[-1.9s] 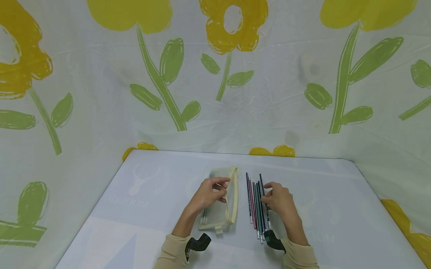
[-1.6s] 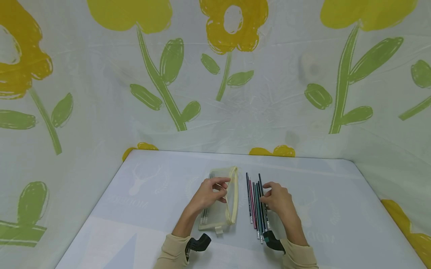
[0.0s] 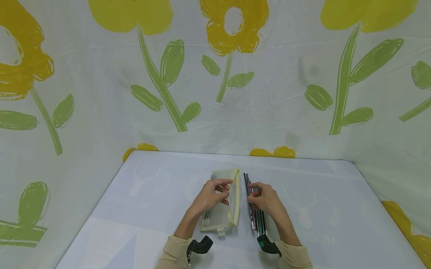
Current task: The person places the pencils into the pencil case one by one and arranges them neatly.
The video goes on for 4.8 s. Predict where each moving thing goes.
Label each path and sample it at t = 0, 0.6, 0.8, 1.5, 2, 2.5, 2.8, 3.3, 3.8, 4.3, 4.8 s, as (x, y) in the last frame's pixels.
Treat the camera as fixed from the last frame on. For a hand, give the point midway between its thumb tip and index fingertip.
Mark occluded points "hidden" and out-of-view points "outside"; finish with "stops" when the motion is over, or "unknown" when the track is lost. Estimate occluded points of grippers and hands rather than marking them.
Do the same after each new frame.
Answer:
dark blue striped pencil: (249, 201) (242, 201) (240, 202) (237, 201) (236, 202) hidden hidden hidden hidden hidden hidden
right hand: (247, 194) (240, 195) (238, 194) (236, 191) (235, 190) (234, 189) (233, 192) (242, 194) (254, 195) (260, 199) (262, 201)

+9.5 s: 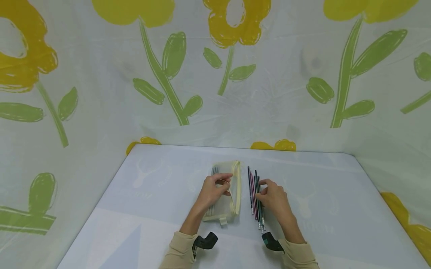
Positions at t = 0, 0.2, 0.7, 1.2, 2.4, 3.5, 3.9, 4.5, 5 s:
dark green striped pencil: (259, 198) (257, 198) (251, 197) (244, 197) (239, 190) (236, 189) hidden hidden hidden
right hand: (257, 190) (255, 190) (249, 191) (243, 190) (239, 182) (237, 183) (240, 183) (258, 188) (262, 193)

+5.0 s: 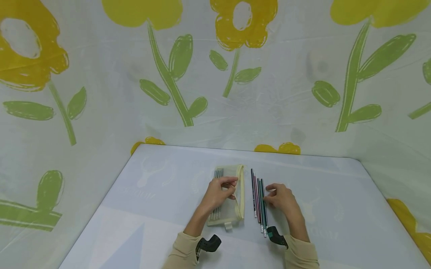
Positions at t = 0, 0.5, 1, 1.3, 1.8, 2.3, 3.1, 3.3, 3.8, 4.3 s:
dark blue striped pencil: (265, 205) (269, 204) (269, 205) (269, 205) (268, 204) (269, 202) (260, 200) (258, 200) (250, 198) (247, 195)
right hand: (265, 196) (268, 196) (268, 196) (268, 196) (268, 195) (267, 193) (259, 190) (256, 191) (249, 187) (248, 184)

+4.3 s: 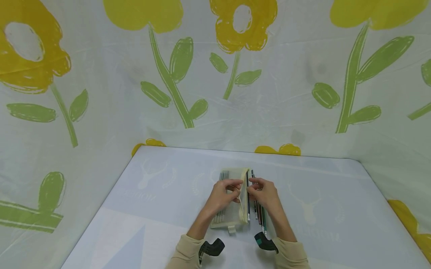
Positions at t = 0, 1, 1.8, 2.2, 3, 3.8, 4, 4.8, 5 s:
right hand: (248, 185) (246, 184) (258, 191) (263, 198) stops

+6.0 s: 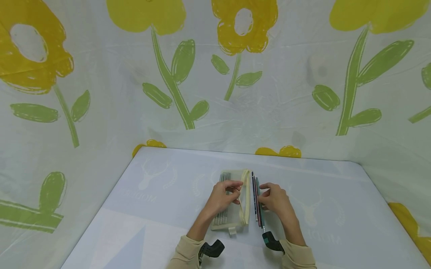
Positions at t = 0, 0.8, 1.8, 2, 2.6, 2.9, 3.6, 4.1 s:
teal striped pencils: (260, 204) (250, 201) hidden hidden hidden hidden hidden hidden
right hand: (258, 195) (249, 190) (248, 187) (247, 187) (256, 192) (260, 196) stops

